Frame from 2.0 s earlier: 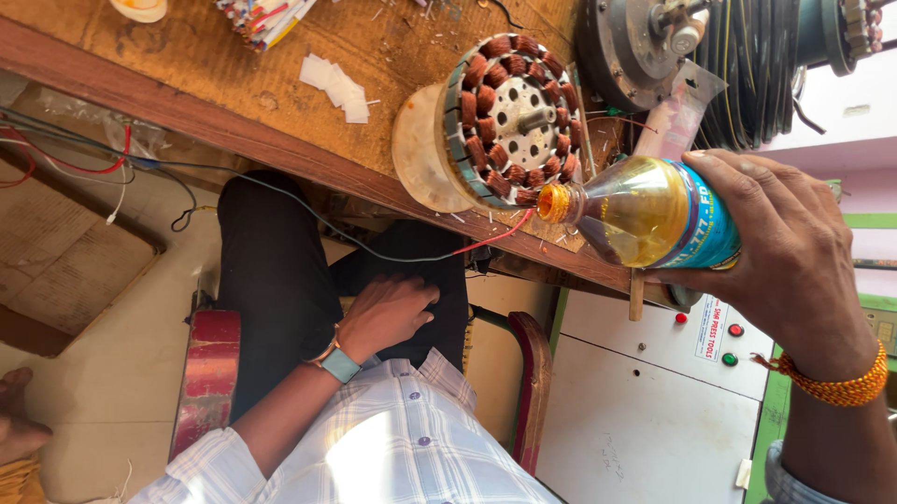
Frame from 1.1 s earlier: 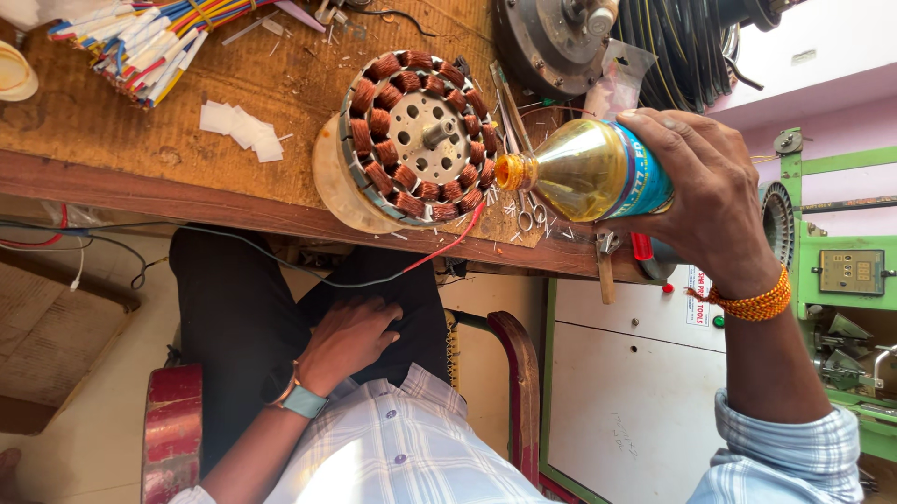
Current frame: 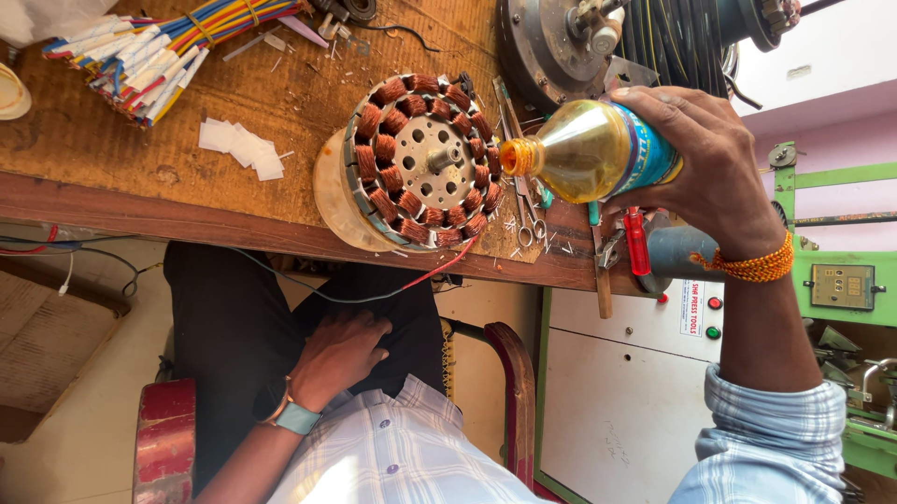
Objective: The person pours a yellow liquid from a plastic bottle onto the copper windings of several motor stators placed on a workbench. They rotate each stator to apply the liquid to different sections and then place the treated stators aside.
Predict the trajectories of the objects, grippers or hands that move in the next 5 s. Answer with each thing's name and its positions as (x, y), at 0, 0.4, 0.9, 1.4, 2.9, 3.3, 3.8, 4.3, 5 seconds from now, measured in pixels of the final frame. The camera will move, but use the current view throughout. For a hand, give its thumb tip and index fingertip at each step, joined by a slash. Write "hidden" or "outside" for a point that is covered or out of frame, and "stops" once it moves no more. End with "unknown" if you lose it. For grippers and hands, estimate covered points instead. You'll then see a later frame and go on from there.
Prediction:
plastic bottle of yellow liquid with blue label: (607, 148) (600, 118) (591, 87) (589, 61) (544, 36) (542, 59) (558, 74) (578, 106) (575, 147)
left hand: (383, 356)/(386, 328) (382, 355)/(384, 328) (382, 354)/(384, 327) (383, 354)/(386, 327) (396, 350)/(398, 319) stops
right hand: (598, 206)/(616, 98) (598, 179)/(606, 67) (596, 147)/(594, 30) (598, 121)/(584, 1) (576, 102)/outside (588, 126)/outside (616, 144)/outside (636, 186)/(548, 15) (634, 215)/(556, 56)

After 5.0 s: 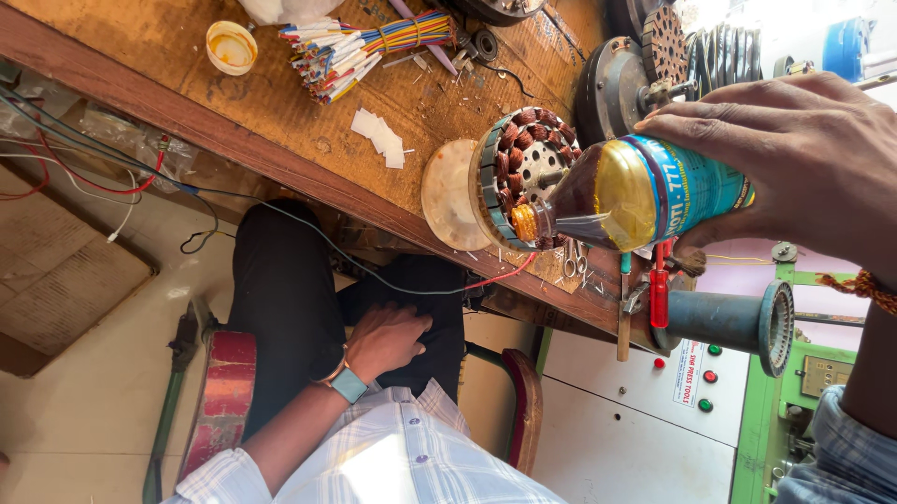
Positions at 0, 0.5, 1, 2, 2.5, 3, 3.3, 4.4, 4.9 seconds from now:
plastic bottle of yellow liquid with blue label: (650, 192) (646, 197) (657, 232) (644, 210) (651, 235) (665, 240) (672, 235) (688, 194) (688, 172)
right hand: (690, 257)/(652, 118) (690, 262)/(652, 125) (692, 295)/(664, 171) (675, 273)/(647, 154) (681, 292)/(650, 185) (696, 292)/(664, 187) (701, 290)/(677, 188) (705, 243)/(690, 149) (709, 221)/(696, 126)

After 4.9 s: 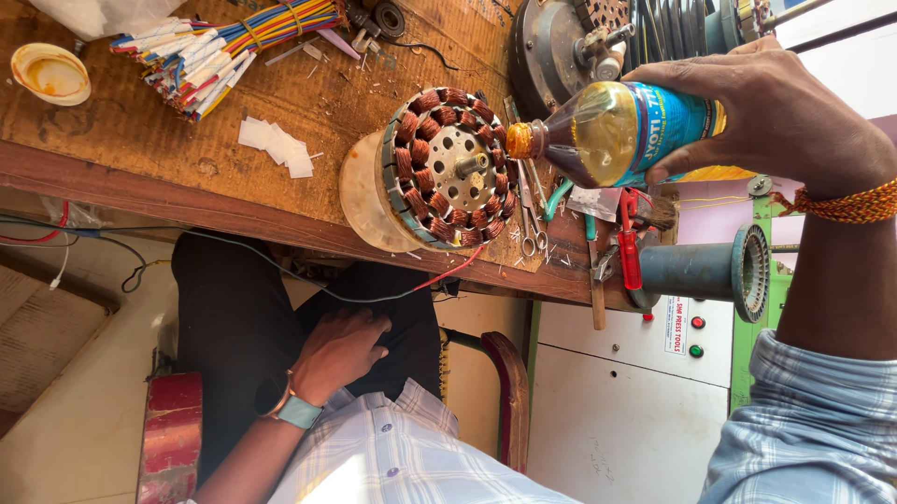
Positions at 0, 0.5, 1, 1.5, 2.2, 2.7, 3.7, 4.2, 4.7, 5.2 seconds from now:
plastic bottle of yellow liquid with blue label: (631, 130) (621, 104) (606, 89) (583, 76) (563, 97) (580, 123) (624, 219) (638, 228) (659, 238) (653, 236)
left hand: (382, 354)/(384, 329) (383, 353)/(386, 325) (385, 353)/(386, 327) (385, 351)/(387, 326) (388, 351)/(389, 327) (393, 349)/(394, 324) (376, 341)/(371, 318) (195, 92)/(147, 47) (598, 220)/(666, 222) (599, 219)/(659, 215)
right hand: (659, 180)/(632, 78) (647, 150)/(617, 44) (628, 134)/(598, 26) (611, 127)/(578, 10) (604, 152)/(557, 24) (643, 184)/(573, 47) (642, 213)/(666, 162) (623, 228)/(656, 211) (632, 251)/(664, 236) (629, 243)/(663, 227)

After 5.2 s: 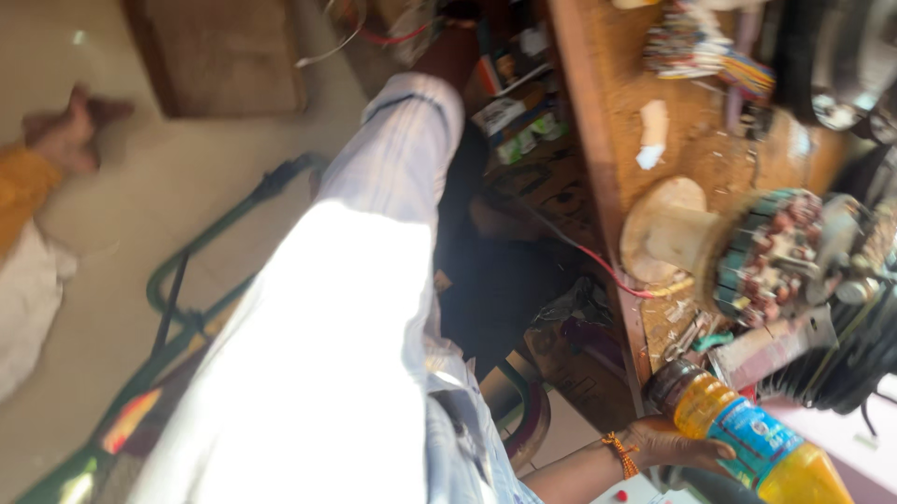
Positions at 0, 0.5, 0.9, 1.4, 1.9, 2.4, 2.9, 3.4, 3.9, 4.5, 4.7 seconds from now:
plastic bottle of yellow liquid with blue label: (747, 437) (751, 434) (738, 432) (735, 431) (738, 429) (720, 434) outside (892, 326) (828, 357) (822, 352) (811, 355)
left hand: (714, 385)/(773, 426) (713, 335)/(780, 368) (709, 390)/(778, 443) (714, 397)/(778, 459) unknown
right hand: (729, 424)/(754, 437) (746, 414)/(771, 427) (702, 428)/(727, 438) (709, 425)/(733, 435) (707, 403)/(731, 414) (696, 425)/(729, 431) (844, 390)/outside (828, 358)/outside (798, 417)/(885, 315) (804, 421)/(871, 302) (801, 425)/(857, 310)

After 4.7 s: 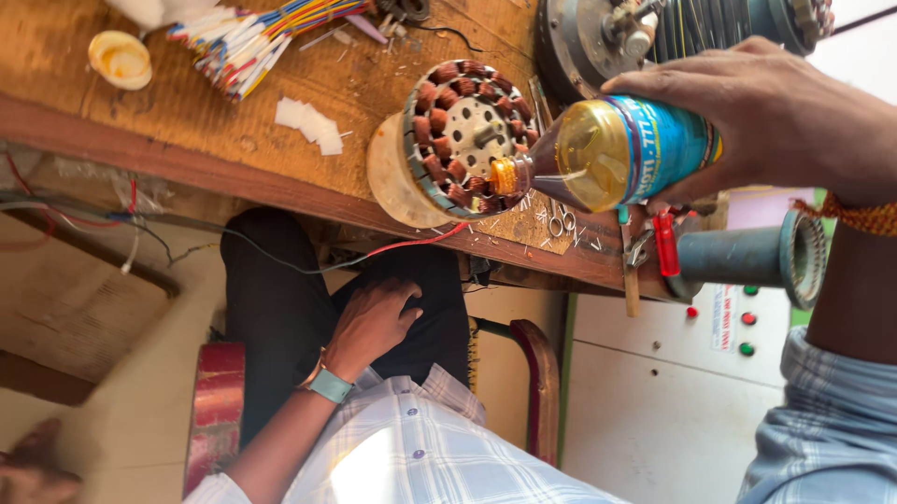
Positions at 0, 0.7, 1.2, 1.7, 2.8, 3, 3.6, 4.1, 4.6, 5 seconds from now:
plastic bottle of yellow liquid with blue label: (621, 151) (630, 121) (614, 96) (594, 67) (573, 74) (580, 79) (604, 122) (624, 136) (599, 150) (615, 158)
right hand: (667, 211)/(615, 84) (660, 179)/(618, 60) (638, 151)/(605, 40) (622, 120)/outside (616, 119)/(550, 0) (629, 120)/(555, 4) (664, 162)/(582, 53) (668, 181)/(611, 76) (647, 200)/(592, 82) (657, 210)/(606, 89)

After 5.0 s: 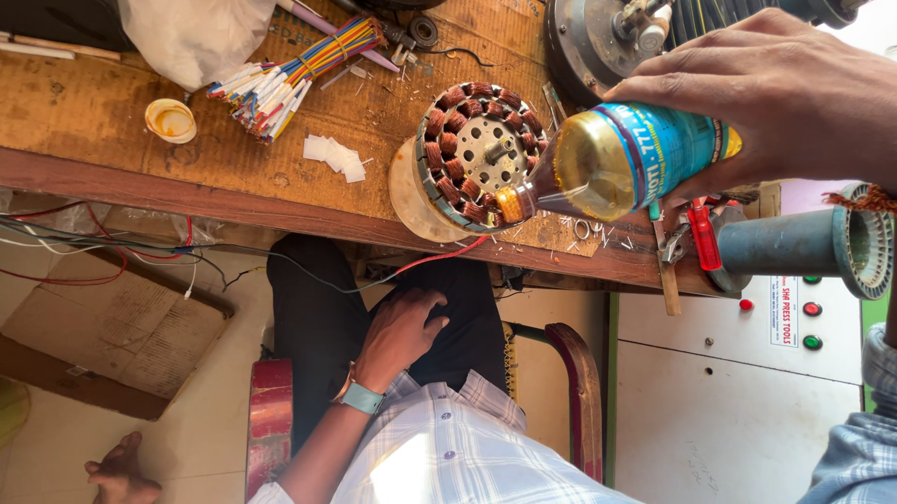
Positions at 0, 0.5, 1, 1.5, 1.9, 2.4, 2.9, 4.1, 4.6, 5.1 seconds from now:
plastic bottle of yellow liquid with blue label: (634, 158) (654, 150) (654, 124) (645, 108) (636, 95) (620, 71) (609, 63) (599, 70) (616, 86) (618, 86)
right hand: (684, 207)/(617, 92) (704, 189)/(643, 90) (690, 172)/(643, 68) (679, 153)/(634, 51) (671, 134)/(622, 33) (655, 109)/(604, 13) (645, 98)/(587, 1) (657, 107)/(577, 4) (675, 123)/(588, 17) (686, 125)/(609, 14)

